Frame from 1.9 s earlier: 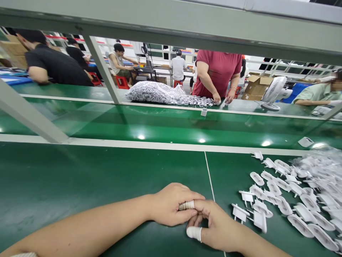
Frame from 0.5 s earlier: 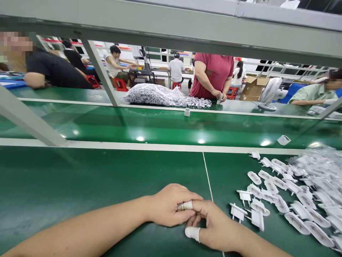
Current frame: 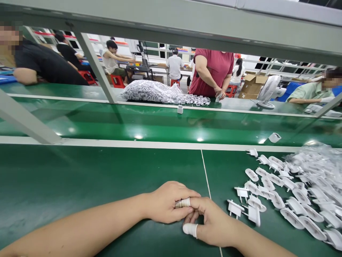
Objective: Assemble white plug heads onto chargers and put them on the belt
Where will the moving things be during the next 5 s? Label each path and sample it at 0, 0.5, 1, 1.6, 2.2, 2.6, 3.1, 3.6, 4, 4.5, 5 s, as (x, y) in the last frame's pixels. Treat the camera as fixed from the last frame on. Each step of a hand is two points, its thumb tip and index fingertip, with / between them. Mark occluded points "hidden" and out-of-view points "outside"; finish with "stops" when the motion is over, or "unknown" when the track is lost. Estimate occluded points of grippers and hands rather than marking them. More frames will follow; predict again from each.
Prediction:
white charger body: (275, 138) (275, 138) (275, 138) (275, 138) (275, 138) (275, 138) (275, 138) (275, 138) (275, 138) (221, 138) (210, 165)
white two-pin plug head: (235, 208) (235, 208) (235, 208) (235, 208) (235, 208) (235, 208) (235, 208) (235, 208) (235, 208) (232, 207) (228, 193)
left hand: (191, 211)/(203, 200) (190, 209)/(204, 200) (191, 210)/(204, 202) (191, 211)/(204, 203) (193, 211)/(206, 201) (194, 210)/(204, 203) (194, 210)/(204, 204) (195, 209)/(206, 203) (197, 178)/(199, 179) (217, 139)/(211, 134) (200, 163)/(196, 156)
right hand: (187, 233)/(172, 213) (187, 234)/(171, 210) (187, 235)/(172, 210) (186, 234)/(173, 214) (182, 239)/(181, 222) (184, 238)/(181, 222) (183, 239)/(180, 222) (184, 238)/(179, 221) (202, 238)/(189, 206) (248, 221)/(236, 212) (224, 198)/(222, 182)

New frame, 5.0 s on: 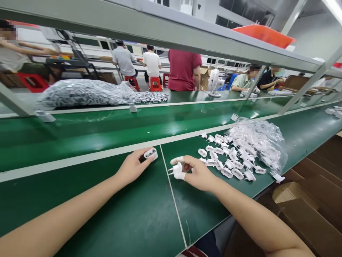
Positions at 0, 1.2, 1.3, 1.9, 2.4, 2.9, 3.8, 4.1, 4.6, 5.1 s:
white charger body: (151, 153) (128, 186) (128, 186) (124, 190) (130, 188) (129, 166) (87, 142) stops
white two-pin plug head: (177, 171) (130, 174) (130, 178) (115, 191) (127, 186) (121, 162) (43, 148) stops
white charger body: (235, 117) (235, 117) (235, 117) (235, 117) (235, 117) (235, 117) (235, 117) (235, 117) (199, 122) (156, 158)
white two-pin plug head: (204, 135) (204, 135) (204, 135) (204, 135) (204, 135) (204, 135) (156, 181) (152, 192) (156, 199) (166, 164)
left hand: (156, 155)/(154, 150) (145, 190)/(148, 179) (144, 189)/(147, 181) (142, 188)/(146, 183) (143, 188)/(147, 183) (134, 166)/(131, 161) (130, 131)/(117, 123) (180, 129)/(175, 122) (199, 126)/(196, 123) (154, 163)/(153, 152)
right hand: (175, 176)/(173, 164) (142, 172)/(148, 164) (142, 171)/(149, 166) (138, 182)/(131, 181) (145, 180)/(136, 180) (181, 162)/(177, 152) (163, 180)/(152, 175) (154, 199)/(148, 196) (161, 206)/(150, 196) (161, 169)/(161, 163)

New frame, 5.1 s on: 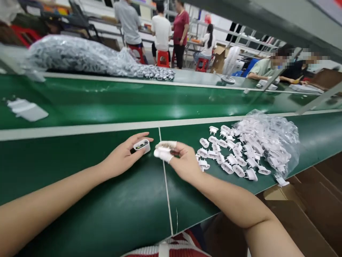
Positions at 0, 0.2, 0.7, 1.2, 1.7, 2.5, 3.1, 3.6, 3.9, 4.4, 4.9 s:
white charger body: (142, 146) (126, 173) (124, 177) (113, 178) (107, 178) (115, 163) (69, 105) outside stops
white two-pin plug head: (161, 152) (146, 158) (125, 173) (115, 175) (107, 175) (126, 156) (63, 100) outside stops
left hand: (149, 148)/(150, 135) (145, 170)/(147, 149) (150, 178)/(150, 170) (147, 175)/(149, 172) (147, 175)/(147, 172) (147, 159)/(149, 154) (85, 96)/(82, 112) (144, 173)/(153, 161) (150, 182)/(156, 171) (146, 179)/(147, 174) (146, 182)/(152, 174)
right hand: (154, 157)/(156, 150) (149, 157)/(154, 148) (145, 168)/(141, 163) (145, 168)/(140, 166) (147, 166)/(143, 168) (149, 166)/(150, 147) (131, 185)/(141, 186) (145, 166)/(133, 176) (142, 170)/(138, 192) (140, 169)/(147, 190) (133, 184)/(143, 194)

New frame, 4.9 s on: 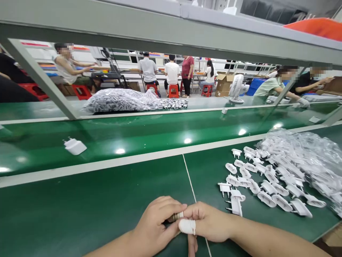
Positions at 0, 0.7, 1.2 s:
left hand: (183, 218)/(189, 209) (180, 213)/(187, 204) (181, 211)/(186, 204)
right hand: (178, 223)/(181, 234) (179, 229)/(168, 234) (180, 235)/(166, 230)

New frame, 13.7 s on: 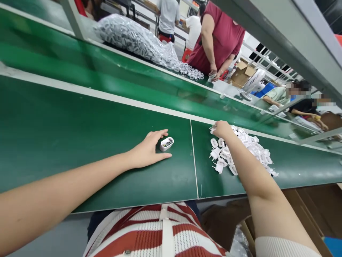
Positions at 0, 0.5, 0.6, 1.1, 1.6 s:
white two-pin plug head: (213, 129) (177, 132) (177, 134) (168, 138) (167, 140)
left hand: (170, 152)/(170, 134) (169, 147)/(170, 142) (169, 148)/(170, 141) (169, 147)/(167, 142) (169, 147)/(167, 142)
right hand: (210, 129)/(210, 127) (178, 131)/(179, 127) (177, 134)/(179, 129) (169, 139)/(170, 136) (170, 140)/(167, 136)

